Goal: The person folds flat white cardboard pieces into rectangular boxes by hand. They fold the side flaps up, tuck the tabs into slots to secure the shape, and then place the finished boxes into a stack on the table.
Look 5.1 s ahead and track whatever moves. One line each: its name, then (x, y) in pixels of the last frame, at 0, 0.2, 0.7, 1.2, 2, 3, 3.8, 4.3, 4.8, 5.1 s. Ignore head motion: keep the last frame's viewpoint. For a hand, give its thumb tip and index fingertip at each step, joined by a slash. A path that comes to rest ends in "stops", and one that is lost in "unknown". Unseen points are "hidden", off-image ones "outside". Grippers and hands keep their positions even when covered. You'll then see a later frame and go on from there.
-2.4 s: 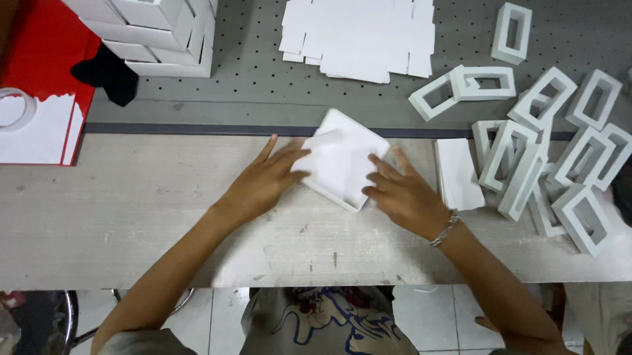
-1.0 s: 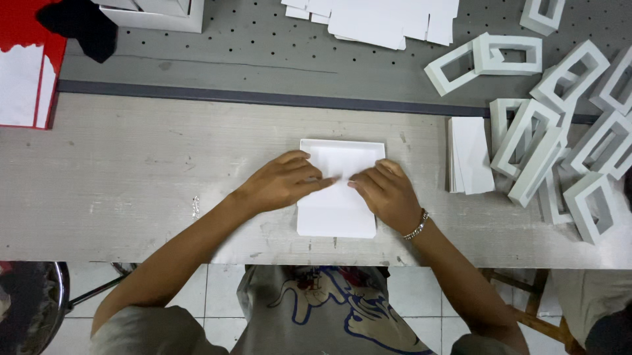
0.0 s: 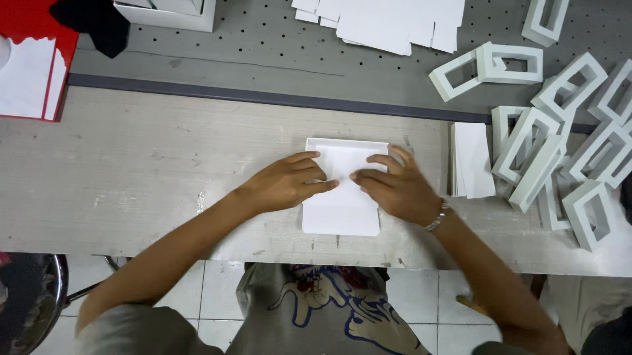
white cardboard box: (344, 184) (344, 184) (344, 183) (349, 168) (349, 155) (350, 155) (347, 161) stops
left hand: (320, 186)/(331, 187) (318, 179)/(330, 182) (308, 184)/(331, 180) (306, 187)/(335, 183) (318, 174)/(326, 164) (341, 176)/(344, 177) (337, 186)/(338, 182) (336, 186)/(337, 182) (339, 185)/(338, 182) (328, 195)/(327, 184)
right hand: (361, 184)/(358, 181) (382, 201)/(354, 182) (377, 208)/(352, 178) (369, 190)/(355, 185) (365, 179)/(370, 161) (355, 183)/(361, 176) (365, 200)/(367, 191) (368, 203)/(367, 196) (365, 211)/(367, 199) (369, 191)/(369, 185)

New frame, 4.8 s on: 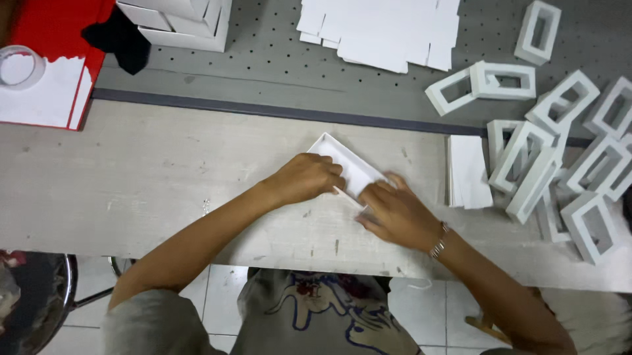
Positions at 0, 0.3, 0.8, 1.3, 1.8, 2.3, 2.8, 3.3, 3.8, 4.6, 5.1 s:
white cardboard box: (346, 173) (342, 175) (347, 170) (349, 166) (344, 167) (343, 167) (342, 168) (341, 167) (337, 170) (339, 173) (364, 190)
white rectangular card liner: (470, 172) (470, 172) (470, 172) (470, 172) (470, 172) (470, 172) (470, 172) (470, 172) (470, 172) (496, 168) (421, 191)
left hand: (335, 194)/(335, 191) (326, 203)/(324, 192) (315, 192)/(310, 186) (314, 189)/(322, 191) (314, 200)/(328, 198) (326, 227)/(321, 204) (329, 221)/(323, 206) (331, 219)/(326, 202) (310, 193)/(301, 185) (314, 198)/(319, 174) (334, 223)/(345, 168)
right hand: (361, 219)/(363, 207) (365, 200)/(366, 194) (320, 202)/(328, 199) (330, 203)/(337, 200) (333, 206)/(337, 196) (332, 208)/(338, 198) (330, 209)/(339, 199) (330, 205)/(332, 193) (459, 170)/(473, 166) (498, 189)/(512, 184) (462, 192)/(458, 194)

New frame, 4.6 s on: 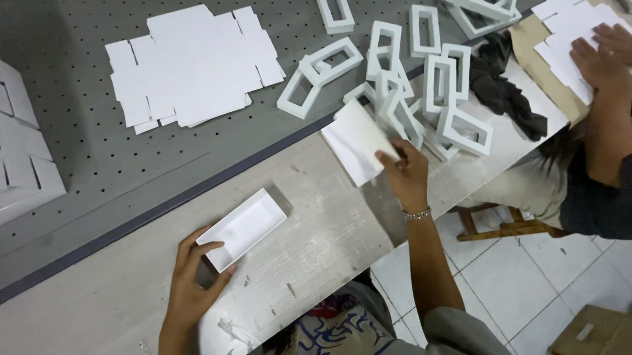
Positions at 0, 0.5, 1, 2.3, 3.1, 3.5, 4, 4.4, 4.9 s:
white cardboard box: (242, 230) (270, 232) (266, 236) (271, 237) (275, 232) (271, 235) (255, 245) stops
white rectangular card liner: (366, 135) (321, 195) (279, 230) (275, 233) (280, 229) (274, 234) (255, 247) stops
white foam frame insert: (403, 120) (403, 120) (403, 120) (403, 120) (403, 120) (360, 161) (291, 221) (278, 233) (271, 239)
left hand: (234, 267)/(223, 245) (263, 278)/(241, 224) (260, 285)/(238, 232) (290, 289)/(287, 245) (320, 270)/(311, 227) (294, 265)/(304, 238) (237, 287)/(229, 251) (241, 289)/(217, 243) (238, 284)/(219, 244)
right hand: (377, 152)/(387, 140) (350, 176)/(350, 178) (296, 207)/(312, 216) (304, 210)/(308, 200) (386, 137)/(395, 109) (381, 157)/(353, 146) (302, 248)/(282, 206) (290, 254)/(267, 222) (284, 258)/(262, 228)

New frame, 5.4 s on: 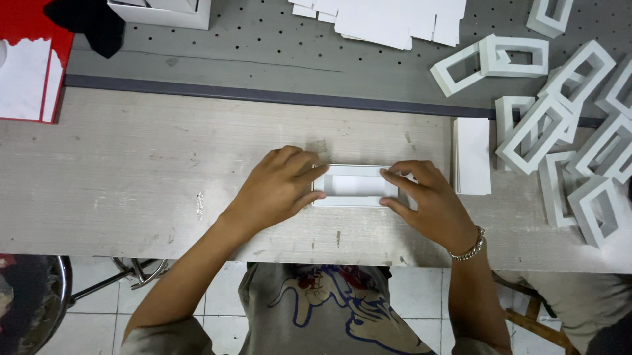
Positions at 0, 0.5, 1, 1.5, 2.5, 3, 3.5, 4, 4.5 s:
white cardboard box: (355, 186) (355, 185) (356, 185) (344, 166) (345, 165) (330, 162) (286, 145) outside outside
white rectangular card liner: (355, 185) (355, 185) (357, 185) (343, 167) (347, 167) (332, 166) (285, 152) outside hidden
white foam frame insert: (355, 186) (355, 185) (356, 185) (344, 165) (345, 165) (330, 163) (287, 147) outside outside
left hand: (322, 194)/(324, 170) (321, 192)/(323, 180) (329, 186)/(335, 181) (350, 229)/(357, 208) (326, 177)/(327, 167) (326, 191)/(330, 174) (300, 173)/(307, 169) outside outside
right hand: (384, 199)/(382, 174) (383, 198)/(379, 177) (378, 199)/(373, 179) (351, 224)/(348, 193) (369, 191)/(365, 175) (346, 189)/(343, 168) (337, 185)/(345, 147) (373, 140)/(366, 131) (374, 137)/(366, 133)

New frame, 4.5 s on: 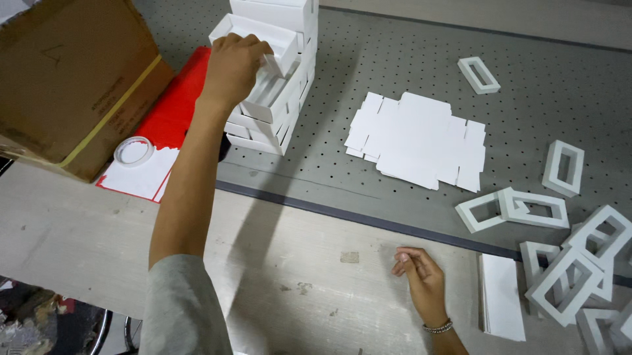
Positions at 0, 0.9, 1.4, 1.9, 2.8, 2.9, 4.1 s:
white cardboard box: (255, 45) (257, 60) (257, 60) (257, 60) hidden hidden hidden
flat white die-cut box blank: (417, 139) (417, 139) (413, 142) (413, 171) (359, 261) stops
left hand: (252, 59)/(269, 53) (355, 250)/(359, 213) (353, 242)/(356, 215) (372, 257)/(370, 204) (314, 291)/(327, 276) (314, 289)/(328, 275) (352, 318)/(359, 269)
right hand: (403, 256)/(396, 251) (393, 256)/(389, 253) (414, 181)/(407, 172) (381, 216)/(396, 214) (400, 313)/(382, 287) (396, 313)/(383, 286) (350, 305)/(357, 268)

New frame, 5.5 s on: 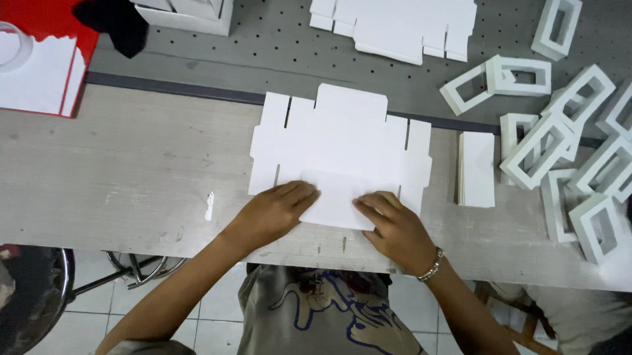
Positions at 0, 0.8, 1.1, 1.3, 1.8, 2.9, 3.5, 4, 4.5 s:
flat white die-cut box blank: (341, 157) (338, 151) (340, 149) (339, 152) (338, 153) (337, 148) (339, 186) (362, 132) (321, 165)
left hand: (300, 208)/(317, 196) (331, 247)/(338, 185) (333, 250)/(338, 180) (334, 238)/(336, 183) (328, 188)/(326, 173) (344, 146)/(340, 103) (329, 202)/(328, 205) (303, 195)/(316, 169) (305, 230)/(330, 197)
right hand: (364, 228)/(353, 206) (350, 218)/(355, 183) (326, 225)/(336, 181) (348, 226)/(355, 178) (351, 190)/(350, 172) (305, 187)/(318, 130) (395, 124)/(389, 110) (391, 155)/(403, 131) (372, 239)/(364, 203)

